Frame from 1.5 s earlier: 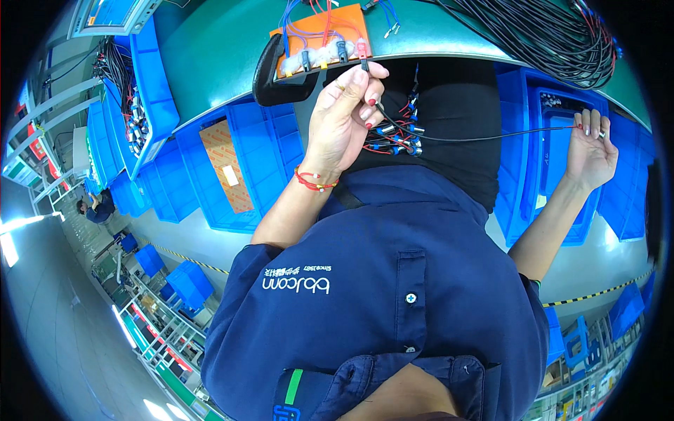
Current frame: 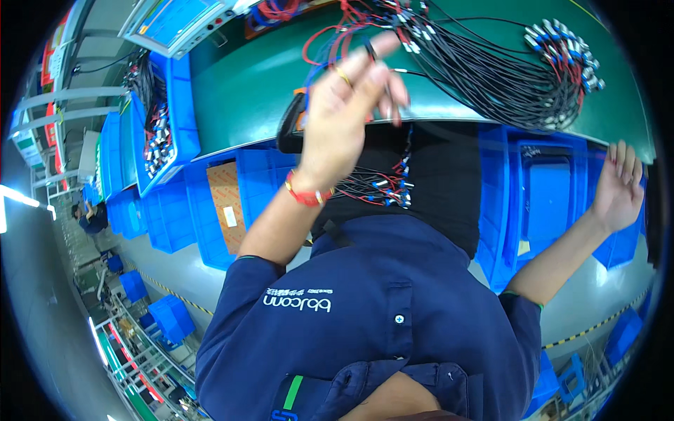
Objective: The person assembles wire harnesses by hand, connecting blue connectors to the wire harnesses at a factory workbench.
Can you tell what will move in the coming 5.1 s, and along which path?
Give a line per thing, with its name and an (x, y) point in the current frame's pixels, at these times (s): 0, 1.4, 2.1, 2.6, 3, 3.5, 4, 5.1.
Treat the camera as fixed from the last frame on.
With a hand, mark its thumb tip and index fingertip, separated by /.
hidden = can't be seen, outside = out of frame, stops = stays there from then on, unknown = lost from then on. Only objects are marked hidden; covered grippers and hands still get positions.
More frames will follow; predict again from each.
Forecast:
black wire harness with blue connector: hidden hidden (391, 188) (440, 153) (460, 160) (445, 180) (459, 203) (505, 118)
left hand: (385, 72)/(397, 49) (372, 175)/(370, 171) (362, 188)/(374, 178) (292, 155)/(301, 145) (355, 148)/(370, 136) (371, 130)/(380, 131) (364, 117)/(392, 134) (419, 41)/(397, 2)
right hand: (636, 190)/(634, 182) (556, 72)/(541, 63) (465, 199)/(455, 192) (612, 192)/(607, 187) (591, 195)/(588, 185) (569, 171)/(566, 169) (566, 161)/(564, 166) unknown

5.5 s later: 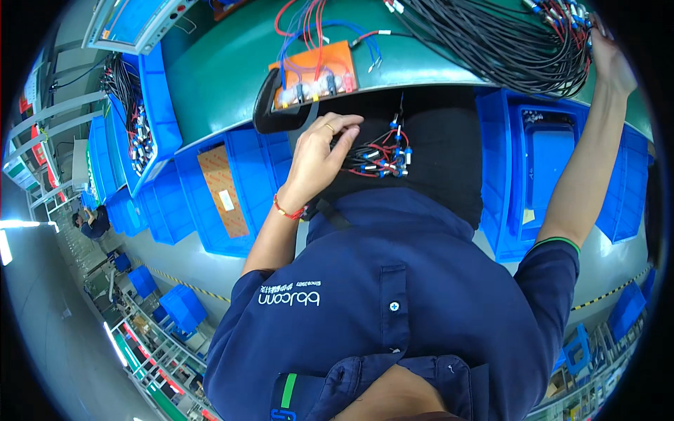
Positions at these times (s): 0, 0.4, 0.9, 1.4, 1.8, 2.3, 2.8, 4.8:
black wire harness with blue connector: hidden hidden (357, 158) (387, 162) (485, 161) (465, 153) (458, 165) hidden
left hand: (355, 131)/(359, 119) (386, 138)/(381, 132) (394, 156)/(394, 153) (416, 163)/(420, 156) (379, 159)/(387, 152) (350, 119)/(365, 101) (347, 101)/(369, 98) (388, 119)/(399, 109)

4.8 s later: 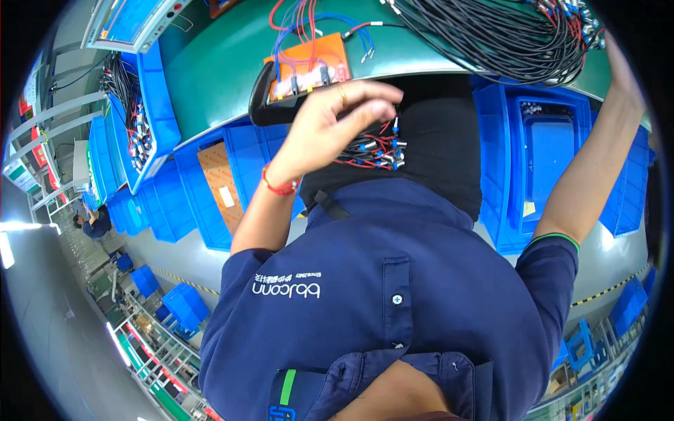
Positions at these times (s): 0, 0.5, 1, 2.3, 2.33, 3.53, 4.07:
black wire harness with blue connector: hidden hidden (352, 135) (474, 125) (470, 116) (448, 149) (449, 134)
left hand: (382, 108)/(393, 99) (373, 132)/(366, 131) (375, 134)/(372, 136) (353, 133)/(363, 125) (348, 129)/(358, 120) (342, 100)/(361, 93) (350, 90)/(356, 90)

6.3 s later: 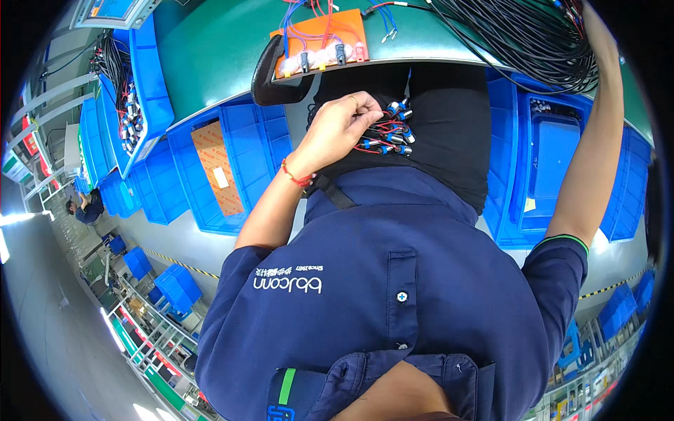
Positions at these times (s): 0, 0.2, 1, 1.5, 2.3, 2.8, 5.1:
black wire harness with blue connector: (363, 115) (366, 120) (474, 129) (479, 111) (467, 150) (471, 126) hidden
left hand: (375, 117)/(374, 113) (391, 123)/(392, 120) (372, 125)/(376, 117) (355, 95)/(375, 78) (355, 68)/(371, 73) (349, 63)/(384, 72) (372, 125)/(372, 122)

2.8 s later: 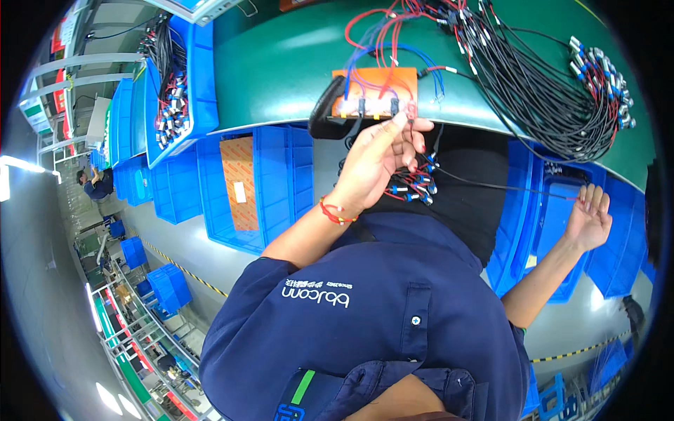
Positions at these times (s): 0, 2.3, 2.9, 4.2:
black wire harness with blue connector: hidden hidden (419, 192) (494, 167)
left hand: (399, 117)/(426, 129) (404, 173)/(404, 170) (429, 198)/(432, 190) (405, 147)/(410, 130)

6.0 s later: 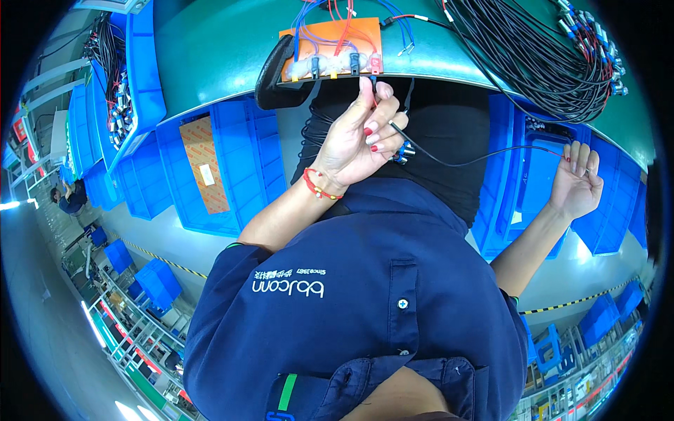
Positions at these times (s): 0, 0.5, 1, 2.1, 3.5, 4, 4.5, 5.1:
black wire harness with blue connector: (463, 164) (465, 166) (461, 163) (471, 134) hidden hidden hidden hidden
left hand: (361, 78)/(383, 95) (366, 77)/(385, 84) (366, 73)/(386, 80) (369, 73)/(405, 84) (369, 128)/(372, 116) (392, 133)/(387, 123) (396, 135)/(393, 130) (404, 147)/(406, 147)

